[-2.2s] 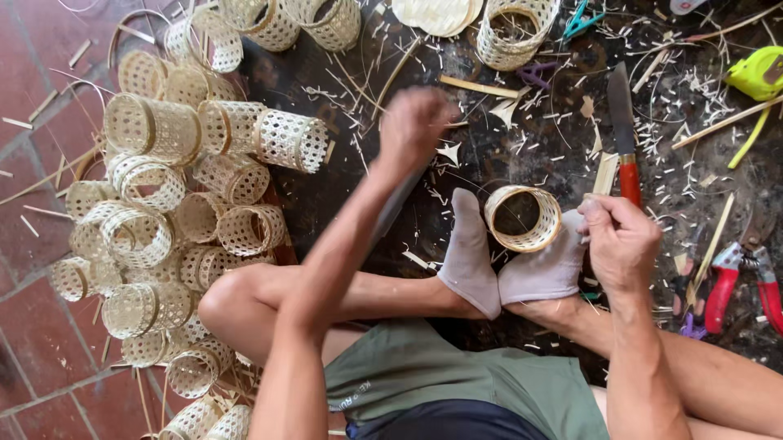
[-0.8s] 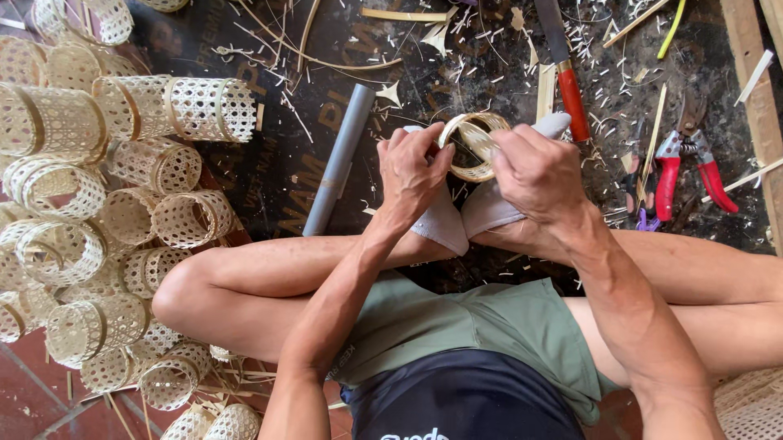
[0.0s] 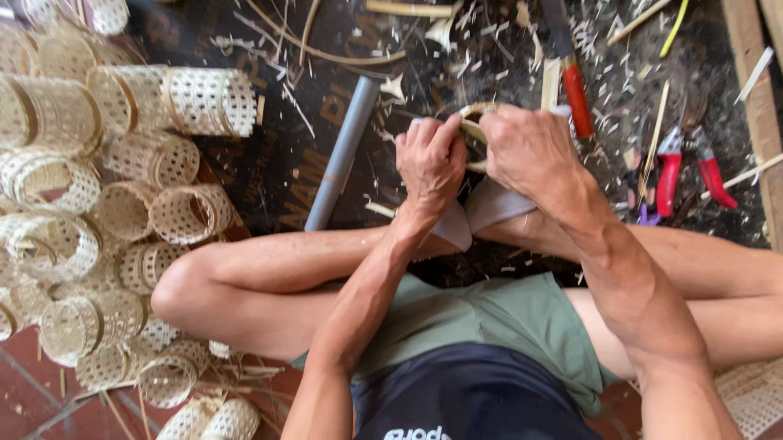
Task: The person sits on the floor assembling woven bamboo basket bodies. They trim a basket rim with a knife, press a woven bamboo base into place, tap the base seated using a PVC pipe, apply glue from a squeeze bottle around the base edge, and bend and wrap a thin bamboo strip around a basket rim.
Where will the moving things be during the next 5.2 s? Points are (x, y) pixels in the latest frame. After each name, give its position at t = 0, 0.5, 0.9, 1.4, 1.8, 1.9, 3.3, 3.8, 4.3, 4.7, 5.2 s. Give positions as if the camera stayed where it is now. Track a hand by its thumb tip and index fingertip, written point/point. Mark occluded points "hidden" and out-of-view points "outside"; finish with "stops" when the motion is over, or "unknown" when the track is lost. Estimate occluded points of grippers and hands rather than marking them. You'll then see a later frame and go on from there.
woven bamboo basket: (477, 138) (478, 139) (475, 144) (477, 147) (478, 144) (478, 143) (476, 142) (474, 137) (467, 136) (463, 146) (476, 144)
red-handled knife: (569, 61) (569, 61) (569, 61) (569, 61) (569, 61) (569, 61) (569, 61) (569, 61) (569, 61) (553, 50) (646, 110)
left hand: (454, 133)/(458, 116) (452, 133)/(459, 118) (453, 137)/(455, 116) (466, 120)/(457, 121) (467, 117)/(457, 126) (467, 119)/(457, 127) (484, 174)/(483, 151) (479, 175)/(477, 160) (472, 168)/(473, 153) (465, 176)/(472, 170) (480, 179)/(472, 180)
right hand: (497, 134)/(498, 134) (498, 131)/(494, 121) (483, 136)/(495, 131) (489, 108)/(499, 116) (490, 108)/(500, 114) (483, 107)/(496, 112) (555, 65)/(570, 54) (510, 168)/(506, 151) (518, 164)/(505, 151) (534, 65)/(559, 58) (617, 116)/(609, 121)

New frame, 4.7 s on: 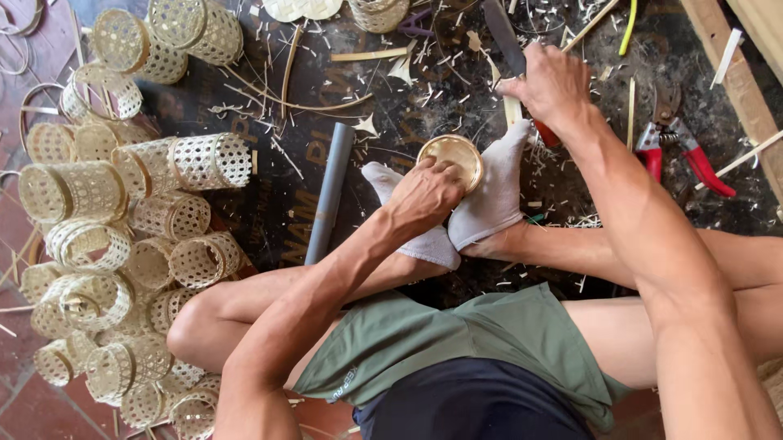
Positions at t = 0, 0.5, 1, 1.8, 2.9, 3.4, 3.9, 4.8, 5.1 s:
woven bamboo basket: (450, 165) (458, 162) (462, 160) (441, 149) (459, 165) (459, 179) (456, 183) (460, 187) (444, 148)
round woven bamboo base: (453, 160) (461, 157) (461, 154) hidden (457, 169) (452, 178) (455, 180) (456, 183) (441, 157)
red-handled knife: (517, 64) (570, 117) (488, 162) (483, 176) (485, 160) (581, 197) (592, 202) (541, 219) (513, 171)
left hand: (451, 194)/(458, 187) (466, 195)/(459, 196) (478, 192)/(472, 200) (420, 166)/(420, 136) (433, 155)/(433, 141) (429, 175)/(432, 162) (440, 169)/(424, 136) (447, 206)/(422, 140) (430, 145)/(431, 123)
right hand: (505, 80)/(528, 69) (558, 123)/(552, 129) (493, 162)/(495, 154) (477, 174)/(472, 166) (477, 147)/(475, 149) (583, 183)/(579, 178) (552, 193)/(555, 176) (512, 208)/(523, 192) (492, 157)/(497, 144)

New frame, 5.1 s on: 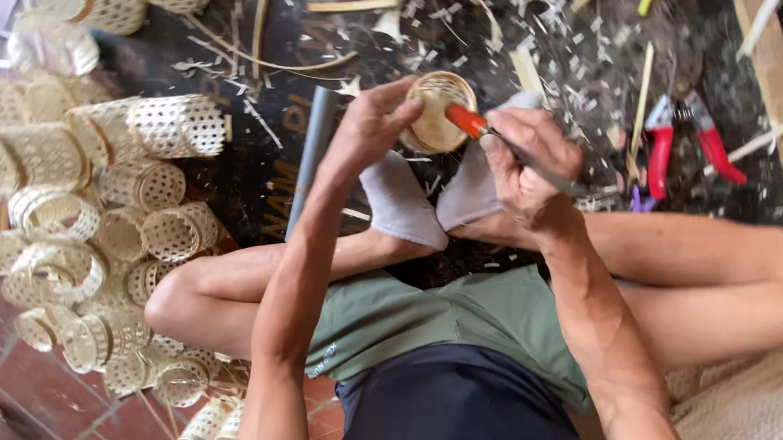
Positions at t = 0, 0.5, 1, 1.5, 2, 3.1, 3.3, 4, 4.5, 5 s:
woven bamboo basket: (438, 112) (456, 121) (453, 132) (455, 129) (453, 130) (460, 129) (464, 134) (460, 158) (440, 231) (443, 240)
round woven bamboo base: (434, 122) (457, 128) (447, 135) (450, 133) (449, 137) (454, 130) (453, 136) (451, 155) (437, 207) (449, 244)
red-handled knife: (508, 147) (474, 106) (493, 138) (466, 160) (459, 107) (498, 127) (505, 132) (588, 84) (549, 106) (549, 106)
left hand: (422, 108)/(424, 82) (434, 116)/(430, 79) (449, 179)/(429, 95) (450, 180)/(432, 101) (447, 177)/(431, 99) (476, 176)/(436, 99) (464, 187)/(444, 87) (443, 153)/(440, 120) (428, 281)/(422, 272) (410, 322)/(411, 317)
right hand: (487, 127)/(493, 112) (464, 101)/(471, 96) (485, 141)/(491, 131) (458, 164)/(457, 152) (465, 110)/(455, 107) (490, 109)/(497, 110) (502, 125)/(516, 120) (583, 62)/(595, 68) (476, 234)/(474, 209) (500, 239)/(463, 191)

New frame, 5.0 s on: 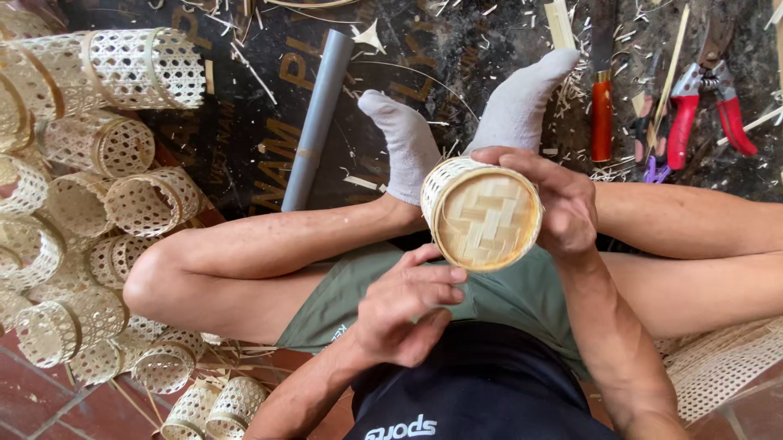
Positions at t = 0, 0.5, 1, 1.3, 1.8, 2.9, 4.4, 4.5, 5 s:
woven bamboo basket: (481, 214) (465, 205) (441, 203) (436, 180) (441, 183) (443, 181) (482, 118) (480, 145) (455, 108)
round woven bamboo base: (488, 219) (471, 204) (443, 216) (441, 192) (445, 195) (446, 189) hidden (475, 141) (453, 128)
left hand: (442, 302)/(450, 297) (474, 351)/(474, 293) (404, 239)/(391, 208) (410, 169)/(401, 155) (430, 162)/(419, 168) (433, 168)/(424, 145) (442, 207)/(443, 199) (426, 202)/(423, 175) (415, 122)/(407, 83)
right hand: (549, 213)/(504, 160) (501, 156)/(463, 154) (440, 152)/(419, 151) (453, 107)/(452, 102) (465, 149)/(471, 155) (454, 166)/(462, 142) (523, 198)/(600, 74) (497, 186)/(591, 75) (498, 145)/(514, 107)

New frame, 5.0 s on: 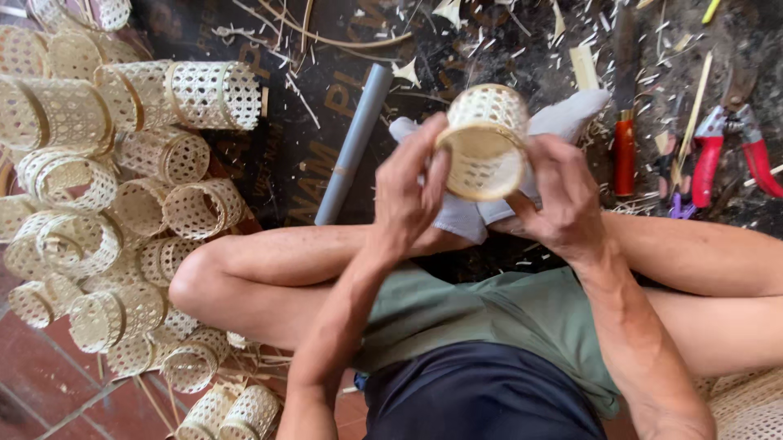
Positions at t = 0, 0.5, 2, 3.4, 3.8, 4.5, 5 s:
woven bamboo basket: (485, 143) (485, 133) (491, 129) (513, 122) (490, 129) (482, 112) (501, 117)
round woven bamboo base: (482, 161) (486, 131) (487, 136) (512, 121) (487, 127) (492, 124) (496, 122)
red-handled knife: (625, 108) (616, 106) (549, 98) (639, 147) stops
gray PVC pipe: (352, 144) (352, 144) (352, 144) (435, 96) (646, 170) (540, 134) (552, 108)
left hand: (447, 154)/(442, 119) (468, 106)/(469, 86) (464, 109)/(468, 115) (436, 136)/(422, 84) (464, 124)/(461, 97) (455, 124)/(458, 102) (469, 109)/(467, 91)
right hand: (525, 179)/(541, 145) (610, 101)/(631, 83) (503, 91)/(500, 87) (558, 183)/(565, 103) (698, 238)/(636, 185) (536, 145)/(506, 129) (590, 120)/(567, 95)

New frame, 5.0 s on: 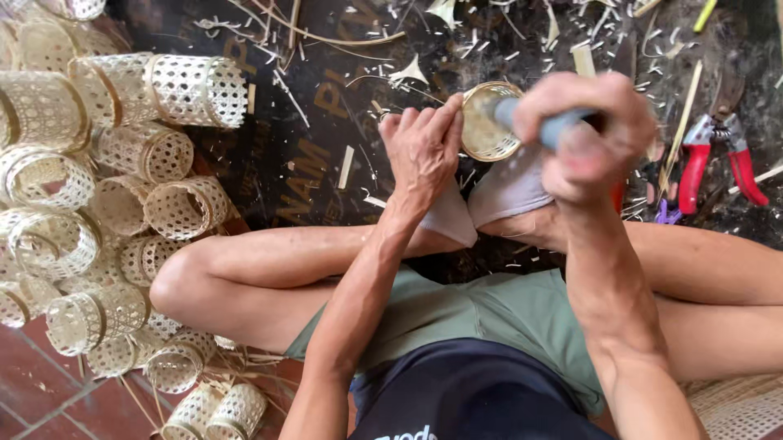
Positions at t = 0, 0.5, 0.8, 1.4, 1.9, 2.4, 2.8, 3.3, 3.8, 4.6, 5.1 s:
gray PVC pipe: (544, 122) (536, 147) (547, 118) (604, 97) (654, 78) stops
thin curved bamboo strip: (321, 40) (321, 40) (321, 40) (288, 20) (360, 141) (368, 164) (381, 173) (386, 166) (485, 259) (498, 223) (503, 259)
red-handled pruning shears: (717, 134) (717, 134) (717, 134) (717, 134) (717, 134) (730, 168) (779, 128) (768, 105) stops
small dark cutters: (659, 172) (659, 172) (659, 172) hidden hidden hidden hidden hidden (544, 200) (526, 228) (521, 234)
purple plastic clip: (667, 214) (667, 214) (667, 214) (667, 214) (667, 214) (667, 214) (712, 183) (762, 148) outside stops
left hand: (460, 111)/(459, 93) (464, 116)/(463, 96) (460, 112)/(459, 94) (381, 37)/(380, 17) (459, 120)/(465, 100) (462, 128)/(458, 117) (477, 137)/(474, 126) (495, 144)/(498, 132) (491, 182)/(495, 167) (499, 230)/(497, 217) (484, 231)/(482, 219)
right hand: (581, 136)/(559, 107) (563, 154)/(535, 139) (575, 126)/(544, 109) (705, 2)/outside outside (700, 180)/(746, 147) (694, 161)/(724, 154) (681, 165)/(694, 139) (548, 234)/(549, 201) (530, 271)/(533, 261) (524, 257)/(519, 244)

